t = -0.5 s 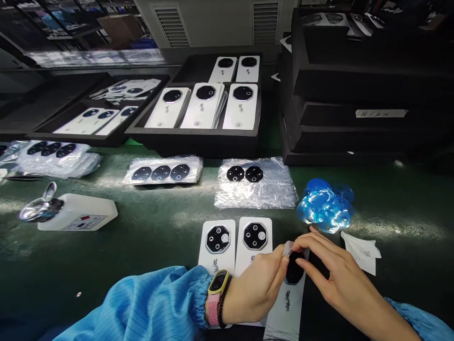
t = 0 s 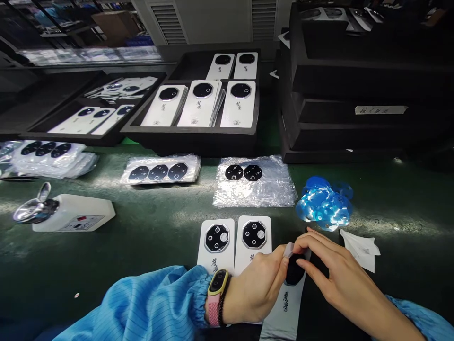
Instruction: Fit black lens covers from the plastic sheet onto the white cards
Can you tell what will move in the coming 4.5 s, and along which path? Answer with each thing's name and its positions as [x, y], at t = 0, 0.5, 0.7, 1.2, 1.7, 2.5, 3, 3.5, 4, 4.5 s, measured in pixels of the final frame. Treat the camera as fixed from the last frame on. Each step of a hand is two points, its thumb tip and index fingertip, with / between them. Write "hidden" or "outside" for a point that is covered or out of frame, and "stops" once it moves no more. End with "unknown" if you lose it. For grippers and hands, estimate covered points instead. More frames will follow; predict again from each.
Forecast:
white card with calligraphy: [286, 297] [293, 294] [293, 280] [304, 288] [329, 266] [333, 269] [338, 274] [336, 274] [333, 299] [340, 316]
black octagonal lens cover: [294, 268] [300, 271] [298, 263] [306, 280] [329, 274] [327, 276] [341, 281] [345, 278] [347, 282] [344, 280]
left hand: [291, 254]/[296, 270] [284, 255]/[305, 262] [280, 251]/[305, 259] [312, 275]/[317, 278] [331, 280]/[340, 290] [329, 278]/[342, 294] [340, 281]/[372, 298] [344, 272]/[366, 292] [363, 275]/[354, 281] [363, 259]/[344, 270]
right hand: [296, 255]/[293, 260] [323, 239]/[317, 235] [315, 255]/[304, 259] [323, 278]/[304, 275] [346, 276]/[342, 281] [341, 275]/[341, 286] [358, 277]/[358, 290] [359, 276]/[345, 272] [368, 280]/[351, 285] [393, 277]/[339, 253]

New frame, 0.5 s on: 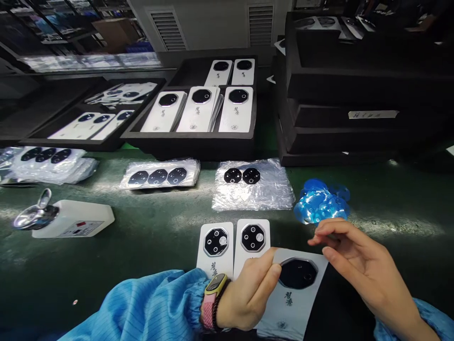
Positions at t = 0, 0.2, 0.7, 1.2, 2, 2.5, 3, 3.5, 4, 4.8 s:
white card with calligraphy: [291, 296] [291, 283] [301, 290] [325, 268] [329, 271] [333, 275] [331, 276] [328, 301] [335, 318] [336, 325]
black octagonal lens cover: [297, 274] [295, 266] [302, 283] [323, 276] [321, 278] [334, 283] [338, 280] [340, 284] [338, 282] [355, 305]
left hand: [281, 258]/[302, 265] [277, 254]/[302, 261] [307, 277]/[312, 280] [324, 282]/[332, 291] [323, 280]/[334, 295] [333, 283]/[362, 299] [336, 274]/[356, 293] [353, 277]/[345, 282] [353, 261]/[337, 272] [354, 303]/outside
right hand: [318, 242]/[313, 238] [311, 257]/[301, 262] [318, 280]/[300, 278] [339, 278]/[334, 282] [335, 276]/[334, 287] [350, 278]/[349, 291] [351, 277]/[338, 273] [359, 281]/[344, 286] [382, 278]/[333, 255] [372, 296]/[347, 276]

